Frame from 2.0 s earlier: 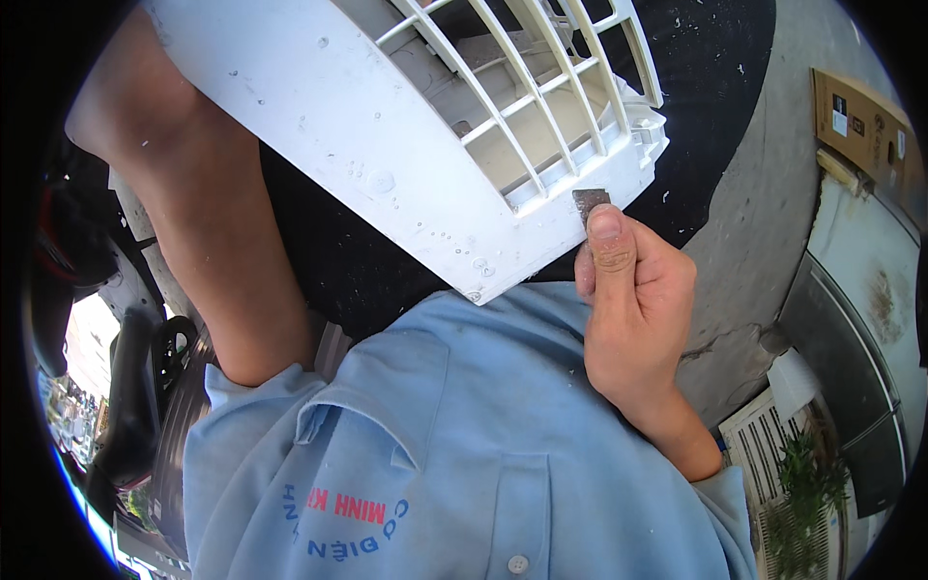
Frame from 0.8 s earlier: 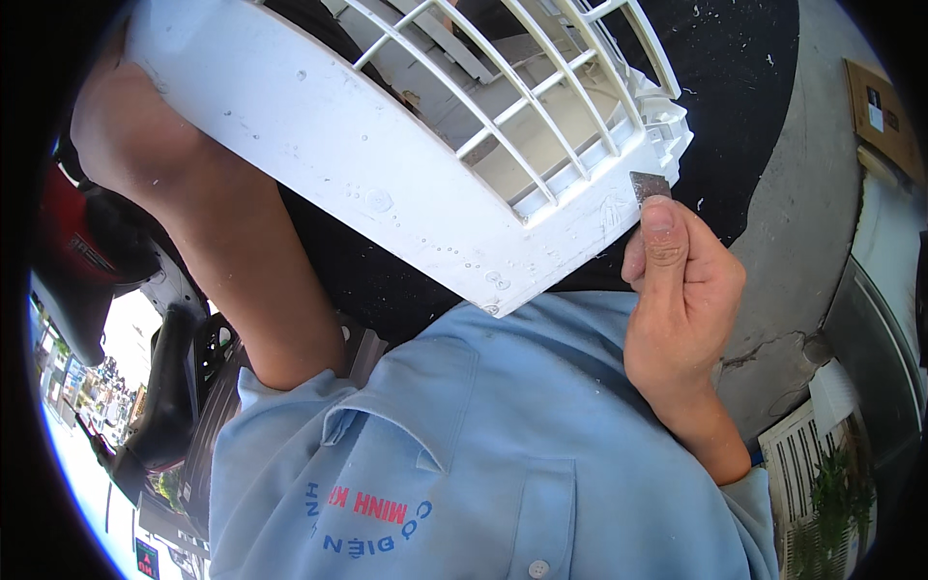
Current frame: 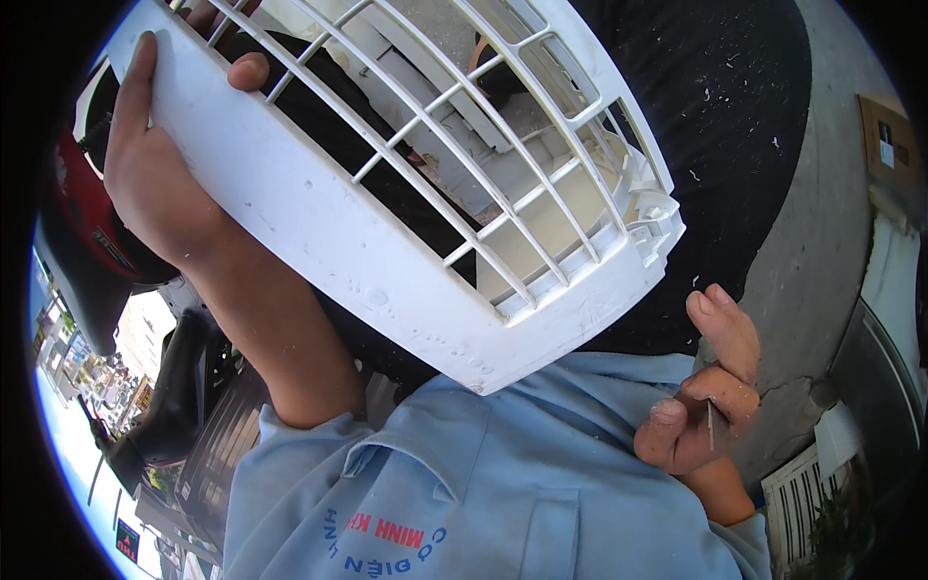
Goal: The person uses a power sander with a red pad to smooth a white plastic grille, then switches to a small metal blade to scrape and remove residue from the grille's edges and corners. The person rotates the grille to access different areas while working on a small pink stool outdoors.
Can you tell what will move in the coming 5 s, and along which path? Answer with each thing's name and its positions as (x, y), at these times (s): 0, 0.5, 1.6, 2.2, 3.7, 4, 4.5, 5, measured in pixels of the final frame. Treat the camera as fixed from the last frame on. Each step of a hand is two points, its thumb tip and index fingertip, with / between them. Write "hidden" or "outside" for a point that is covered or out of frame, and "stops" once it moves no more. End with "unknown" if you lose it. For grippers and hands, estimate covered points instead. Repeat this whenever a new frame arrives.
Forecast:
white plastic air conditioner grille cover: (399, 152) (411, 144) (288, 17) hidden outside outside outside outside
small metal blade: (710, 423) (549, 450) hidden hidden hidden hidden hidden hidden
cordless grinder with red brush head: hidden hidden (718, 129) hidden (660, 35) outside (662, 41) (628, 122)
left hand: (166, 88)/(160, 34) (176, 40)/(205, 14) outside unknown
right hand: (660, 397)/(687, 378) (538, 417)/(571, 406) (714, 111)/(710, 123) (901, 261)/(895, 272) (598, 168)/(646, 145) (603, 96)/(666, 97) (589, 152)/(646, 135) (590, 215)/(635, 180)

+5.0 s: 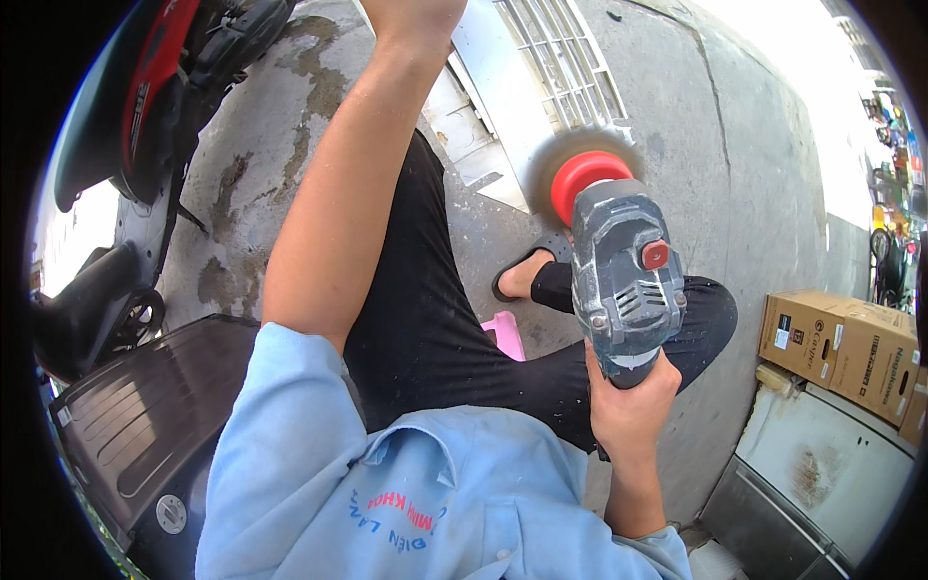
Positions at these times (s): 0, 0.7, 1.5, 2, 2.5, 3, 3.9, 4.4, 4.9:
white plastic air conditioner grille cover: (522, 80) (511, 84) (524, 98) (512, 101) (519, 135) (516, 133) (518, 128) (532, 138) (532, 135)
cordless grinder with red brush head: (624, 304) (657, 268) (651, 308) (738, 325) (744, 377) (731, 356) (703, 337) (682, 322) (699, 317)
right hand: (598, 336)/(616, 328) (617, 307)/(633, 311) (610, 334)/(624, 333) (680, 336)/(685, 339) (693, 372)/(704, 356) (657, 367)/(676, 360) (648, 371)/(671, 369) (642, 365)/(662, 359) (656, 356)/(668, 352)

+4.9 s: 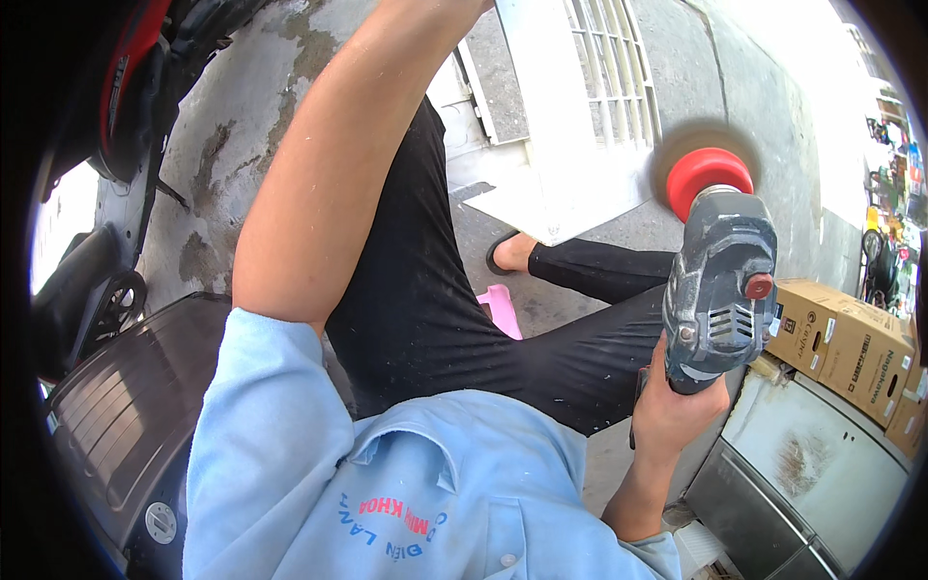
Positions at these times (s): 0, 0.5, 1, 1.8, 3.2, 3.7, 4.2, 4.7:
white plastic air conditioner grille cover: (558, 94) (562, 91) (569, 93) (555, 82) (575, 113) (563, 102) (575, 92) (569, 94)
cordless grinder with red brush head: (716, 304) (721, 307) (700, 315) (677, 317) (762, 361) (707, 321) (693, 320) (707, 303)
right hand: (670, 342)/(682, 339) (668, 342)/(681, 340) (646, 352)/(668, 335) (635, 368)/(658, 349) (683, 364)/(693, 363) (643, 376)/(683, 348) (659, 371)/(671, 362) (657, 363)/(676, 350)

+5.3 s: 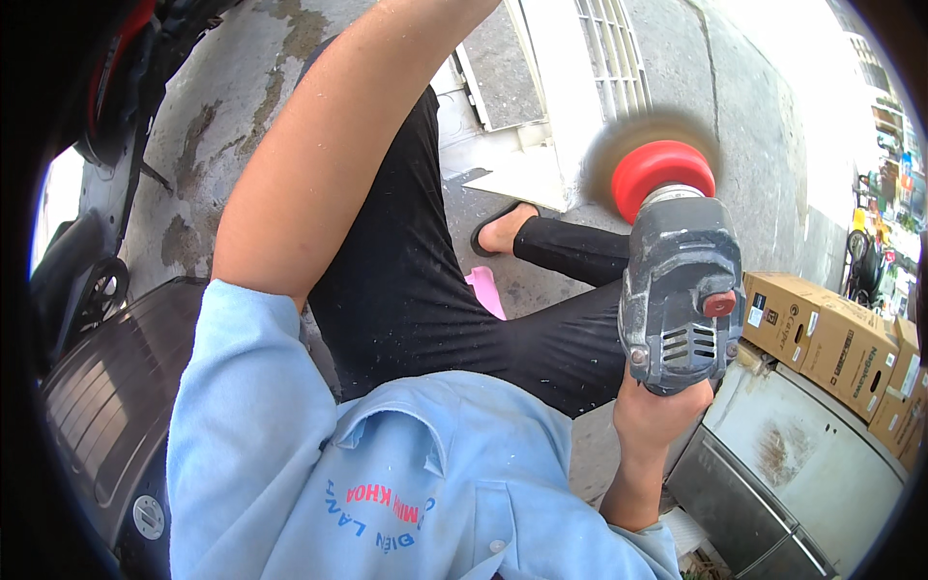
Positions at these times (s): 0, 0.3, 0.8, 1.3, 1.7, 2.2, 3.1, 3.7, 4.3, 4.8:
white plastic air conditioner grille cover: (563, 75) (561, 74) (502, 24) (535, 50) (560, 76) (556, 83) (388, 34) (424, 76) (546, 192) (545, 206)
small metal blade: hidden hidden hidden hidden hidden hidden (608, 329) (600, 322) (745, 352) (662, 278)
cordless grinder with red brush head: (679, 293) (683, 298) (758, 344) (779, 384) (766, 379) (709, 312) (630, 276) (630, 276) hidden hidden
right hand: (638, 343)/(658, 331) (645, 343)/(662, 336) (706, 348)/(716, 340) (758, 364)/(762, 359) (763, 357)/(761, 345) (697, 296)/(693, 303) (644, 300)/(636, 297) (589, 316)/(588, 323) (737, 367)/(740, 351) (650, 302)/(628, 313)

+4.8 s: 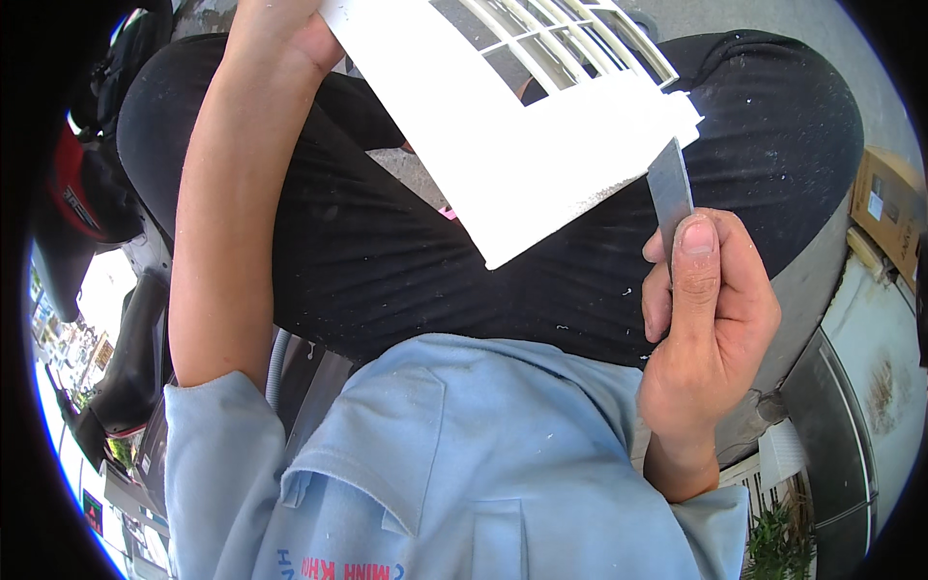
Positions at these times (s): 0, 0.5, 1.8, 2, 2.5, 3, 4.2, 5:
white plastic air conditioner grille cover: (508, 72) (510, 88) (440, 87) (480, 93) (561, 10) (507, 107) (519, 112) (526, 120)
small metal blade: (671, 196) (602, 179) (875, 375) (760, 415) (880, 328) (768, 382) (727, 376) (688, 403)
left hand: outside outside outside outside (671, 415)/(692, 248) (572, 345)/(594, 274) (602, 352)/(625, 281) (621, 358)/(644, 286)
right hand: (698, 224)/(657, 246) (639, 219)/(618, 241) (870, 332)/(816, 242) (763, 329)/(729, 282) (795, 303)/(735, 304) (717, 380)/(648, 405) (683, 382)/(637, 433) (688, 415)/(645, 467)

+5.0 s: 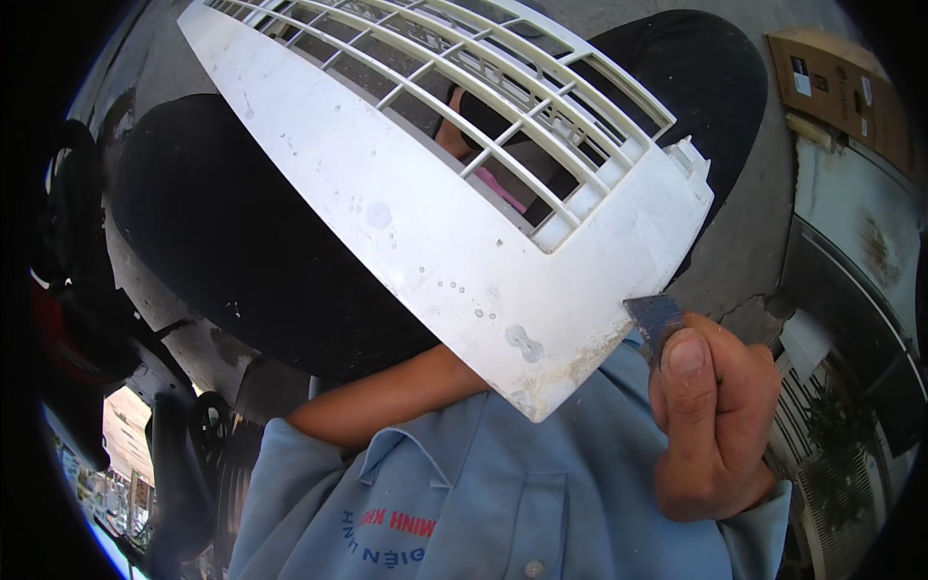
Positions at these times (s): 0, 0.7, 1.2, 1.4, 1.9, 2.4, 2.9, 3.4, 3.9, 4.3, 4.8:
white plastic air conditioner grille cover: (471, 152) (204, 348) (430, 474) (431, 454) outside stops
small metal blade: (657, 323) (785, 62) (605, 394) (559, 396) (492, 541) outside outside (413, 551) (379, 563) outside (449, 566)
left hand: (614, 313)/(610, 249) (429, 429)/(316, 367) (335, 476)/(305, 421) (330, 456)/(288, 399) outside (218, 533)/outside (299, 557)/outside (380, 545)/outside (362, 559)/outside (322, 548)/outside (409, 524)/(383, 570)
right hand: (671, 334)/(659, 385) (839, 78)/(717, 73) (606, 418)/(558, 385) (559, 406)/(537, 383) (468, 525)/(469, 551) (331, 561)/outside (400, 525)/outside (458, 493)/(435, 555) (446, 500)/(407, 573) outside (532, 551)/outside

